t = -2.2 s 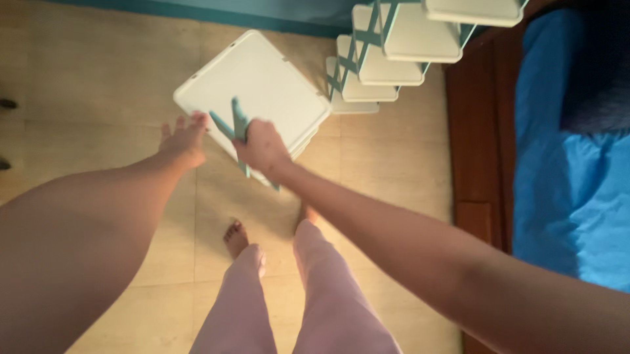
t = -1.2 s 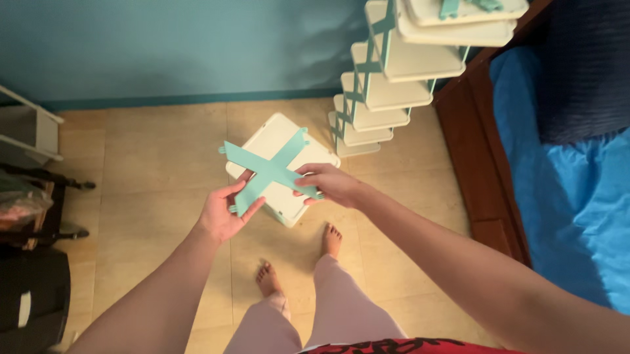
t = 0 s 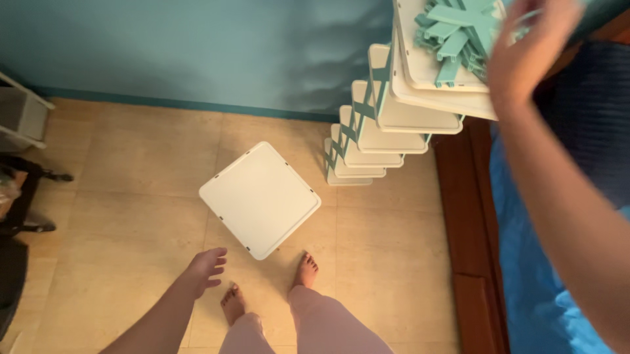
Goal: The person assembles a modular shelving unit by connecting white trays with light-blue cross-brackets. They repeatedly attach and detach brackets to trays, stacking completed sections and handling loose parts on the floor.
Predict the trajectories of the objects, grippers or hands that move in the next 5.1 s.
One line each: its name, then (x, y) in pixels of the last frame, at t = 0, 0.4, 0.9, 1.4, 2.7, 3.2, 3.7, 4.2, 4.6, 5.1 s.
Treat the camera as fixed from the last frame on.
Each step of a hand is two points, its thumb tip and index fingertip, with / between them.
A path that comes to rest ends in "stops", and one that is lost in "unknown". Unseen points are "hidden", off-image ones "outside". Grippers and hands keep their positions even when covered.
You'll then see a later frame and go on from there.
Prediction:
short white and blue shelf unit: (261, 202) (261, 202) (261, 202) (262, 218) (163, 89) (96, 88) (156, 150) (212, 175) (198, 165) (197, 208)
white square tray: (260, 200) (260, 200) (260, 200) (250, 189) hidden hidden outside outside outside outside
left hand: (221, 255)/(223, 257) (228, 255)/(211, 263) (246, 241)/(231, 245) (229, 228)/(224, 219) outside outside outside outside outside outside
right hand: (517, 14)/(522, 2) (326, 198)/(328, 191) (301, 192)/(311, 184) (299, 196)/(303, 180) (348, 163)/(323, 164) (352, 128)/(306, 131) (381, 171)/(350, 166) (400, 227)/(364, 221) (390, 188)/(441, 187) outside

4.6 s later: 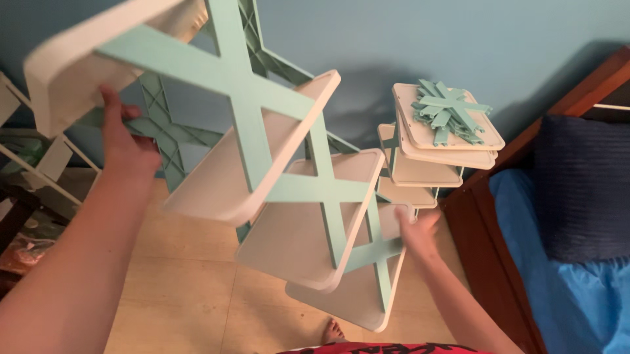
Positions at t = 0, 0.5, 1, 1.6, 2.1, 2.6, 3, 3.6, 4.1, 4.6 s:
short white and blue shelf unit: (276, 182) (280, 204) (286, 230) (331, 251) (329, 263) (327, 261) (341, 248) stops
white square tray: (113, 54) (194, 80) (184, 157) (185, 200) (180, 229) (186, 253) (170, 230) (161, 227) (153, 240) (174, 248)
left hand: (105, 91)/(130, 119) (140, 109)/(148, 118) (106, 91)/(104, 92) (225, 79)/(222, 100) (219, 114)/(208, 115) (202, 149)/(191, 148) (200, 121)/(195, 121) (168, 78)/(164, 92) (154, 103)/(136, 114) (156, 97)/(139, 110)
right hand: (400, 200)/(437, 201) (267, 38)/(266, 79) (226, 101)/(236, 134) (186, 138)/(213, 160) (164, 168)/(205, 188) (182, 182)/(196, 219) (163, 151)/(196, 193) (110, 117)/(173, 156) (117, 142)/(181, 174) (133, 132)/(190, 162)

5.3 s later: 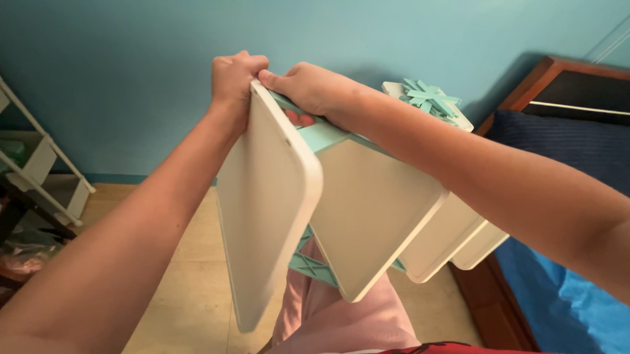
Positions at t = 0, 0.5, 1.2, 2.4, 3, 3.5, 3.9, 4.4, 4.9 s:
short white and blue shelf unit: (389, 202) (380, 204) (385, 203) (393, 205) (390, 206) (377, 213) (384, 230) (363, 218) (386, 224)
white square tray: (266, 202) (258, 200) (255, 197) (258, 197) (251, 142) (231, 125) (206, 176) (205, 171) (233, 158)
left hand: (261, 68)/(243, 75) (257, 72)/(245, 80) (255, 66)/(248, 80) (263, 71)/(256, 83) (248, 158)/(236, 117) (238, 135)/(228, 128) (181, 125)/(198, 96) (173, 157)/(181, 132) (192, 185)/(202, 150)
right hand: (260, 74)/(281, 115) (260, 83)/(280, 119) (261, 87)/(300, 121) (271, 91)/(307, 128) (276, 113)/(269, 107) (249, 130)/(237, 94) (250, 153)/(244, 116) (316, 99)/(334, 126) (316, 161)/(330, 150)

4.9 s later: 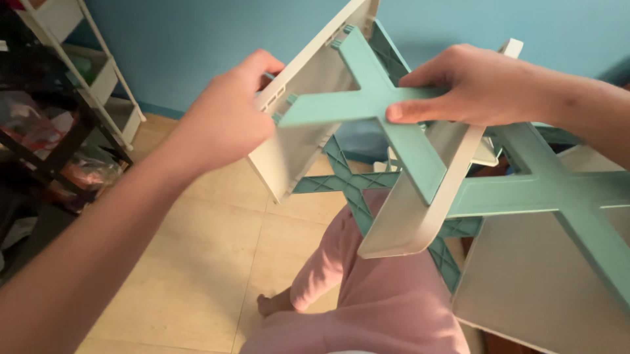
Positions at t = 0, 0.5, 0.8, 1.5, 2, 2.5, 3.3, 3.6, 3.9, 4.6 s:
short white and blue shelf unit: (468, 197) (475, 213) (458, 239) (483, 234) (477, 243) (476, 250) (472, 256) (470, 254) (465, 268) (480, 258)
white square tray: (310, 98) (282, 132) (302, 125) (325, 142) (322, 154) (324, 158) (319, 159) (316, 160) (309, 176) (302, 184)
left hand: (267, 119)/(281, 84) (356, 36)/(318, 15) (321, 36)/(315, 29) (309, 95)/(304, 87) (322, 108)/(319, 93) (302, 121)/(316, 103) (318, 109)/(319, 103) (320, 116)/(320, 109) (337, 71)/(334, 101) (364, 71)/(351, 86)
right hand: (399, 116)/(410, 108) (356, 192)/(372, 162) (402, 128)/(388, 96) (453, 115)/(448, 130) (444, 124)/(448, 139) (387, 134)/(380, 102) (355, 125)/(344, 105) (384, 87)/(385, 115) (372, 112)/(373, 125) (372, 105)/(379, 131)

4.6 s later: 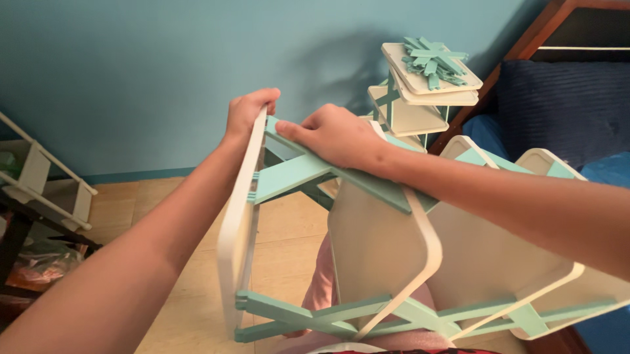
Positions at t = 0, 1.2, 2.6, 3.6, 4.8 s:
short white and blue shelf unit: (428, 241) (450, 239) (456, 254) (329, 160) (281, 150)
white square tray: (243, 221) (267, 217) (269, 190) (326, 30) outside
left hand: (274, 91)/(266, 109) (293, 96)/(279, 101) (265, 151)/(285, 108) (283, 30)/outside (322, 139)/(338, 114)
right hand: (279, 129)/(301, 147) (305, 124)/(321, 146) (350, 115)/(361, 145) (354, 79)/(363, 59) (267, 21)/(283, 14)

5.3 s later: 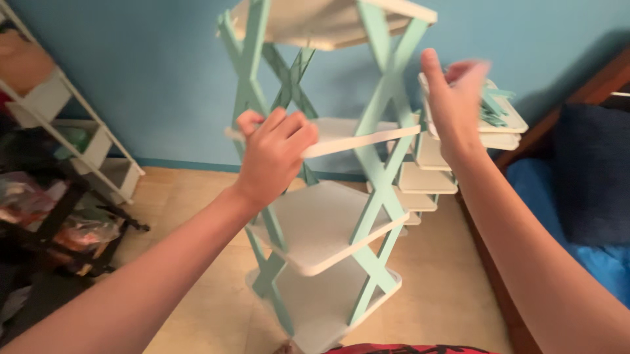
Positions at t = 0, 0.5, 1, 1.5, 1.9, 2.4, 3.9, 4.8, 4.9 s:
short white and blue shelf unit: (325, 177) (333, 204) (334, 235) (340, 232) (342, 241) (373, 240) (350, 228) (375, 239) (371, 235)
white square tray: (325, 20) (299, 83) (233, 178) (242, 207) (245, 200) (291, 172) (265, 194) (274, 161) (279, 162)
left hand: (297, 140)/(308, 144) (291, 228)/(288, 205) (327, 51)/(314, 65) (313, 82)/(292, 91) (337, 95)/(325, 87) (339, 130)/(340, 108) (323, 136)/(312, 93) (309, 27)/(286, 38) (326, 35)/(305, 44)
right hand: (420, 50)/(435, 60) (342, 83)/(342, 102) (297, 98)/(329, 138) (307, 130)/(342, 163) (320, 125)/(346, 163) (366, 116)/(378, 156) (329, 125)/(345, 156) (363, 110)/(374, 144) (358, 111)/(370, 146)

